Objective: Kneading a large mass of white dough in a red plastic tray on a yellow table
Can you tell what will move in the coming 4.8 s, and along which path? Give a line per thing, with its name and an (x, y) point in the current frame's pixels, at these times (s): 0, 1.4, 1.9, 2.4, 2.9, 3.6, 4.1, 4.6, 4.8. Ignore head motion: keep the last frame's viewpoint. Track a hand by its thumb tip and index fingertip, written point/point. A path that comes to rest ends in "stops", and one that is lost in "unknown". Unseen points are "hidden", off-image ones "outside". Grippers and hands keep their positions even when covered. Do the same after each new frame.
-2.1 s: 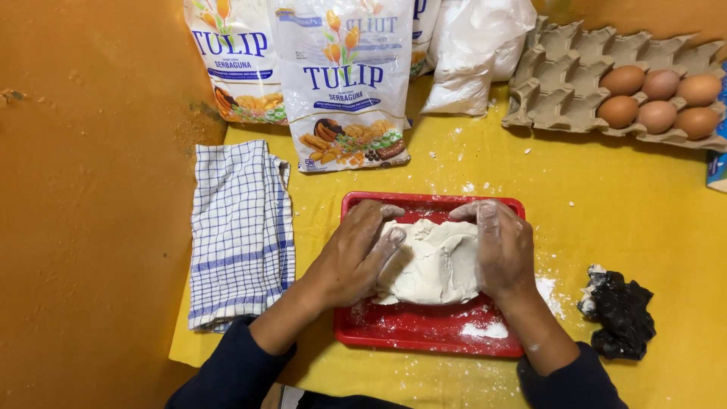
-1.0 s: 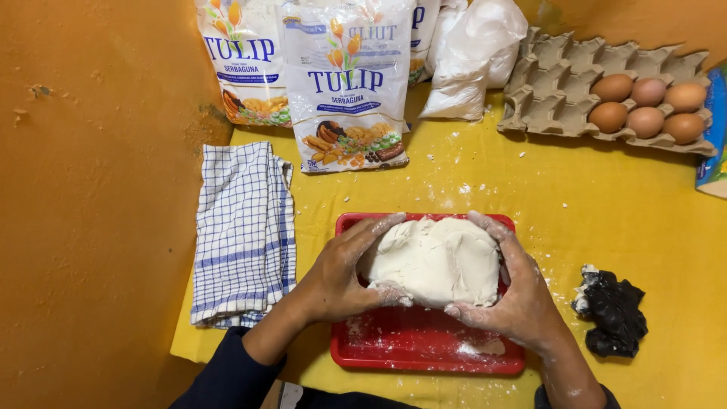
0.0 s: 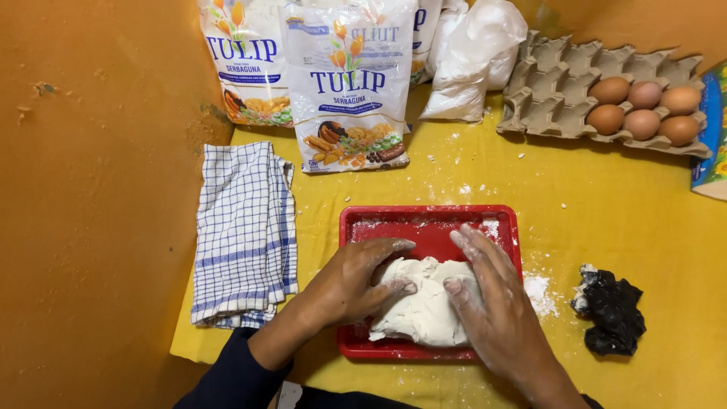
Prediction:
large mass of white dough: (427, 301) (427, 273) (429, 273) (428, 273) (427, 273) (464, 301) (436, 298) (424, 282) (427, 278)
left hand: (412, 288)/(414, 244) (418, 237)/(410, 239) (399, 239)/(394, 233) (377, 317)/(386, 229) (378, 306)/(396, 228) (404, 284)/(434, 231) (411, 314)/(445, 237) (432, 350)/(420, 235) (432, 335)/(419, 236)
right hand: (451, 284)/(455, 235) (434, 226)/(451, 245) (450, 216)/(461, 225) (448, 335)/(466, 227) (462, 328)/(464, 231) (449, 366)/(497, 307) (418, 302)/(442, 278) (424, 243)/(427, 225) (450, 225)/(424, 222)

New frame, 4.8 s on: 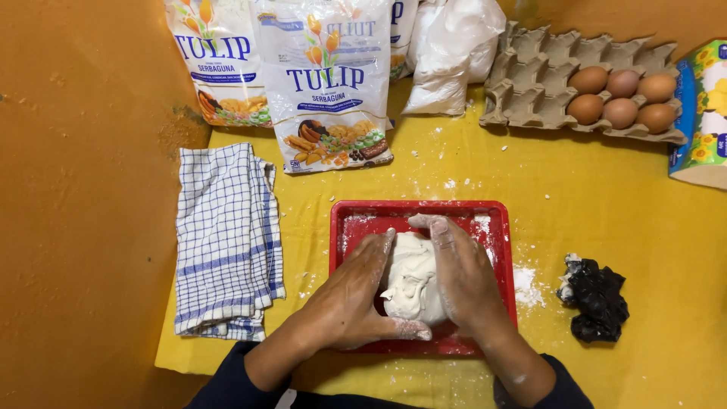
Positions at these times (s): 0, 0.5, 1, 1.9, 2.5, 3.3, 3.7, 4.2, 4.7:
large mass of white dough: (416, 278) (425, 286) (422, 280) (420, 273) (421, 270) (418, 255) (419, 256) stops
left hand: (423, 335)/(407, 236) (427, 275)/(416, 230) (420, 254)/(420, 213) (388, 248)/(387, 237) (403, 338)/(412, 286) (409, 321)/(411, 238) (401, 311)/(409, 237) (399, 284)/(410, 269) (393, 297)/(404, 280)
right hand: (437, 224)/(412, 221) (458, 248)/(433, 232) (433, 241)/(435, 221) (464, 218)/(462, 202) (433, 333)/(430, 291) (411, 311)/(423, 242) (432, 290)/(428, 239) (425, 321)/(428, 270) (435, 318)/(430, 273)

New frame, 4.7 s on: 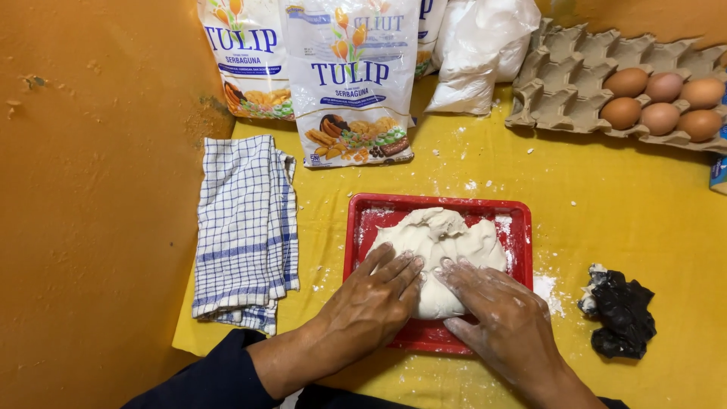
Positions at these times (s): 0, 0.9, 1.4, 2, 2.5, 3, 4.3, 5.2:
large mass of white dough: (437, 259) (439, 266) (437, 268) (436, 269) (437, 263) (432, 255) (439, 259) (460, 305)
left hand: (406, 296)/(418, 279) (399, 309)/(410, 288) (410, 330)/(416, 278) (440, 322)/(419, 241) (430, 322)/(413, 211) (409, 257)/(422, 218) (389, 264)/(405, 224) (390, 266)/(438, 233)
right hand: (448, 319)/(445, 273) (462, 315)/(463, 274) (464, 326)/(477, 272) (426, 317)/(458, 240) (420, 284)/(473, 218) (443, 230)/(470, 219) (469, 317)/(486, 221) (496, 371)/(506, 303)

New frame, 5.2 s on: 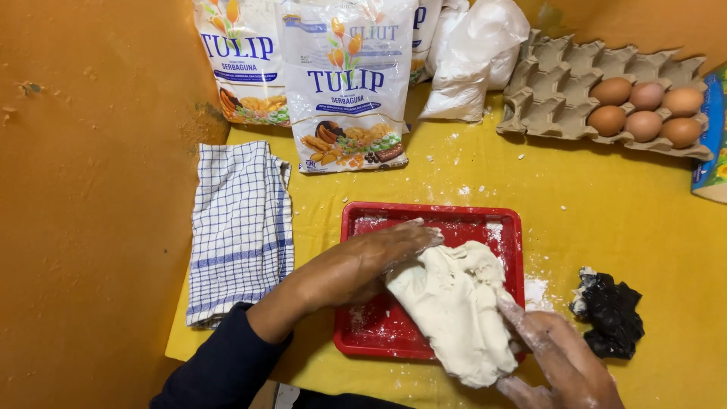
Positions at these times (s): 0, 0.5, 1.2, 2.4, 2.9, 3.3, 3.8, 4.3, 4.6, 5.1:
large mass of white dough: (457, 309) (433, 297) (416, 275) (426, 265) (429, 260) (430, 265) (427, 264) (428, 250) stops
left hand: (386, 271)/(434, 238) (391, 267)/(407, 220) (375, 287)/(408, 229) (411, 288)/(402, 225) (386, 258)/(398, 250) (379, 276)/(404, 228) (404, 327)/(415, 288) (395, 299)/(420, 245) (402, 258)/(419, 243) (400, 263)/(396, 263)
right hand: (493, 374)/(502, 307) (426, 346)/(443, 290) (407, 202)/(426, 199) (424, 305)/(454, 234) (464, 280)/(451, 244) (446, 293)/(463, 236) (437, 328)/(430, 286) (421, 312)/(436, 255) (436, 301)/(439, 244) (446, 278)/(451, 240)

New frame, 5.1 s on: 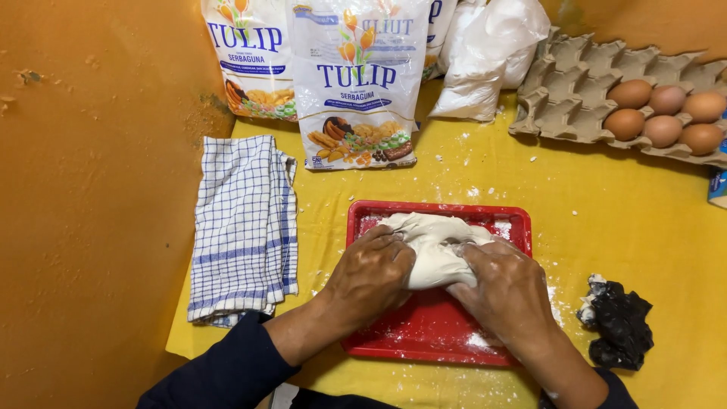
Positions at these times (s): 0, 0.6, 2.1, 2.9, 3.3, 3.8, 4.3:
large mass of white dough: (435, 249) (435, 249) (438, 244) (443, 250) (446, 252) (470, 299) (447, 307)
left hand: (407, 266)/(403, 266) (407, 283)/(408, 255) (422, 214)/(405, 217) (400, 279)/(397, 219) (405, 281)/(401, 216) (408, 299)/(424, 234) (413, 299)/(440, 253)
right hand: (452, 281)/(459, 243) (459, 284)/(467, 254) (460, 224)/(478, 225) (469, 296)/(488, 230) (477, 299)/(495, 236) (477, 370)/(506, 300) (413, 376)/(454, 311)

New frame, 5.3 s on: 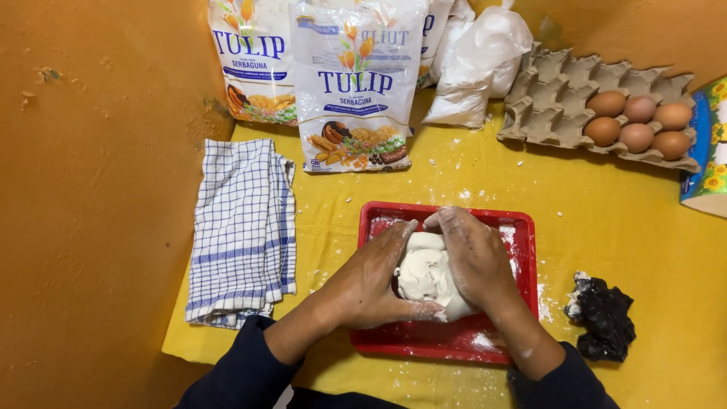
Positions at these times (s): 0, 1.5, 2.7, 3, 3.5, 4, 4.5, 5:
large mass of white dough: (431, 276) (447, 266) (441, 265) (441, 266) (442, 268) (439, 265) (439, 254) (442, 263)
left hand: (441, 318)/(417, 223) (411, 267)/(435, 218) (440, 289)/(436, 213) (436, 316)/(434, 215) (438, 310)/(450, 231) (446, 287)/(444, 233) (432, 265)/(426, 220) (416, 266)/(412, 220)
right hand: (447, 210)/(425, 233) (494, 214)/(453, 226) (448, 286)/(455, 238) (470, 291)/(452, 237) (442, 327)/(465, 236) (449, 291)/(462, 237) (449, 280)/(455, 241) (467, 290)/(469, 246)

